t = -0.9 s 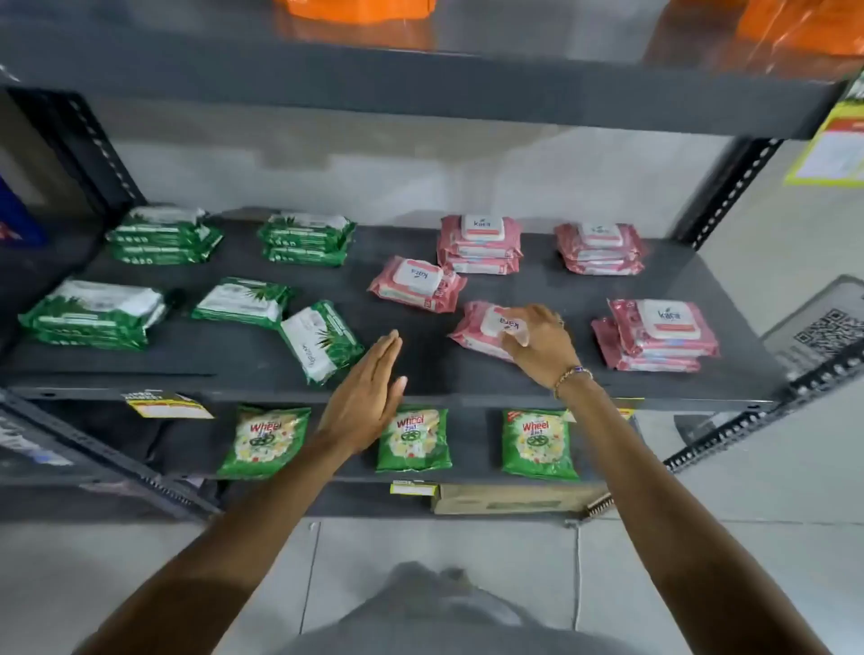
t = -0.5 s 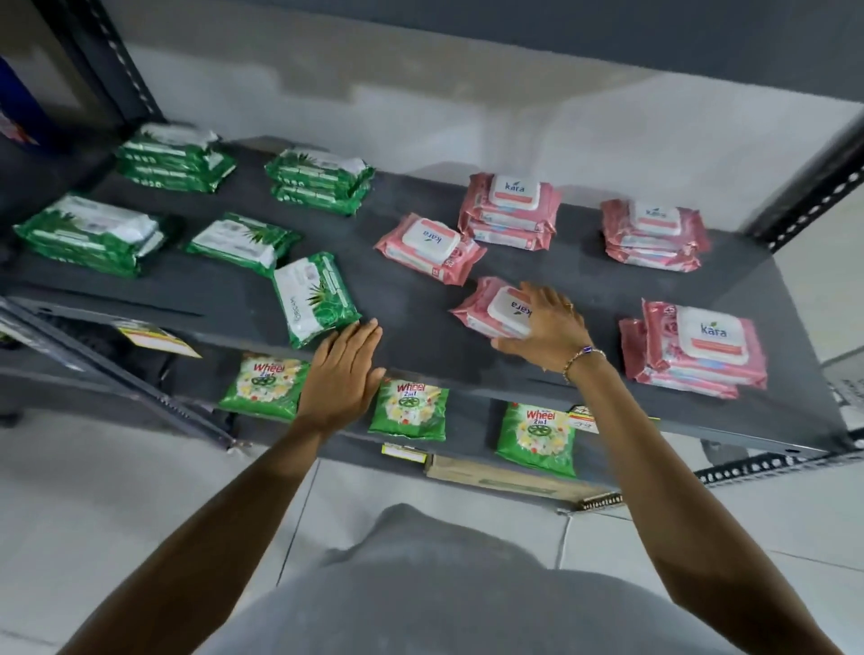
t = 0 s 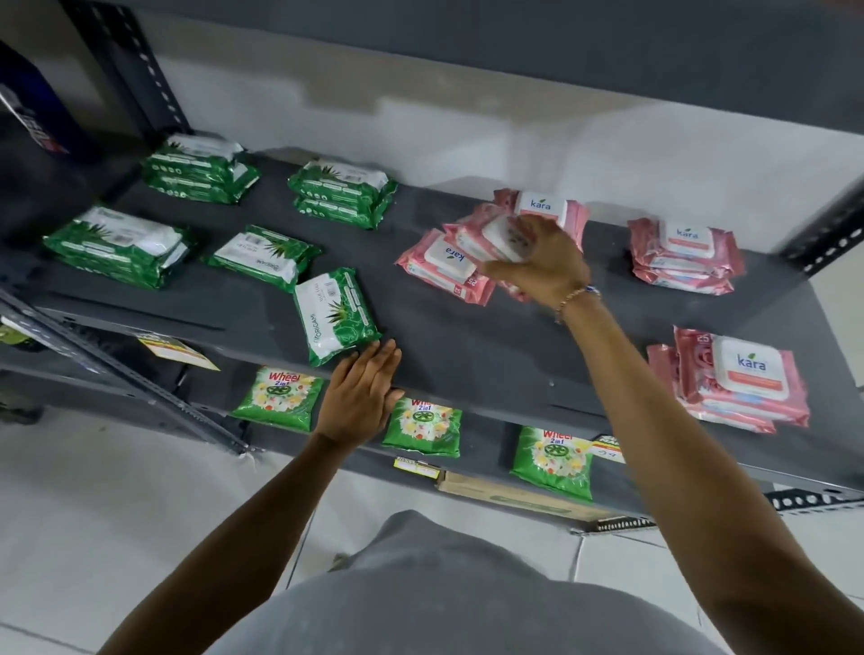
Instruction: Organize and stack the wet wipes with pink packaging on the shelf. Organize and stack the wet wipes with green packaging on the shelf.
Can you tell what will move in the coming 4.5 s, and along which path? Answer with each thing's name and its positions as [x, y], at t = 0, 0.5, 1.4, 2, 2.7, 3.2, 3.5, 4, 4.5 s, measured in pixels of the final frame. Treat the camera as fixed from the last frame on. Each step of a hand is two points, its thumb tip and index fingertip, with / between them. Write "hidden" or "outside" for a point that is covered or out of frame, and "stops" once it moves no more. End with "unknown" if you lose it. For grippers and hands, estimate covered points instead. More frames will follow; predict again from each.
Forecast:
pink Kara wet wipes pack: [491, 240] [451, 242] [485, 286] [498, 297] [528, 313] [535, 321] [535, 323] [510, 319] [510, 319]
pink Kara wet wipes pack: [444, 267] [444, 267] [489, 326] [504, 330] [519, 350] [523, 359] [524, 362] [505, 356] [505, 356]
green and white wet wipes pack: [335, 315] [335, 315] [335, 315] [335, 315] [335, 315] [335, 315] [335, 315] [335, 315] [319, 301]
left hand: [398, 375]/[390, 354] [402, 378]/[404, 349] [454, 290]/[462, 315] [450, 288]/[440, 322] [500, 292]/[509, 315] [507, 298]/[519, 321] [508, 299]/[518, 323] [340, 294]/[345, 280] [184, 352]/[188, 315]
right hand: [480, 265]/[512, 225] [452, 232]/[475, 242] [493, 302]/[498, 312] [541, 251]/[538, 267] [560, 326]/[554, 328] [563, 337]/[564, 343] [563, 334]/[567, 343] [525, 282]/[519, 276] [289, 332]/[342, 291]

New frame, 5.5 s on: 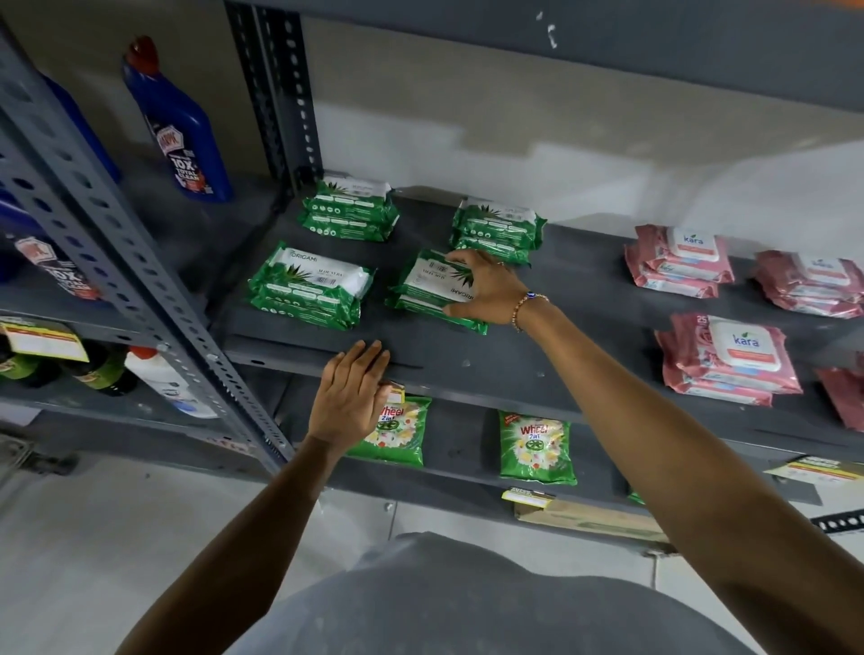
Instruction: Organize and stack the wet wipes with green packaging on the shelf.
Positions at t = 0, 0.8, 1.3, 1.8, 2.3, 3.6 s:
green and white wet wipes pack: [445, 282] [459, 292] [469, 306] [484, 305] [487, 311] [491, 315]
green and white wet wipes pack: [435, 307] [460, 329] [479, 337] [480, 339] [482, 345] [495, 348]
left hand: [386, 376]/[380, 349] [445, 276]/[439, 300] [441, 309]/[417, 333] [459, 284]/[438, 299] [463, 290]/[446, 305] [513, 301]/[494, 272]
right hand: [445, 311]/[448, 257] [463, 297]/[483, 312] [482, 277]/[495, 295] [499, 304]/[528, 335] [503, 311]/[527, 339] [719, 326]/[707, 324]

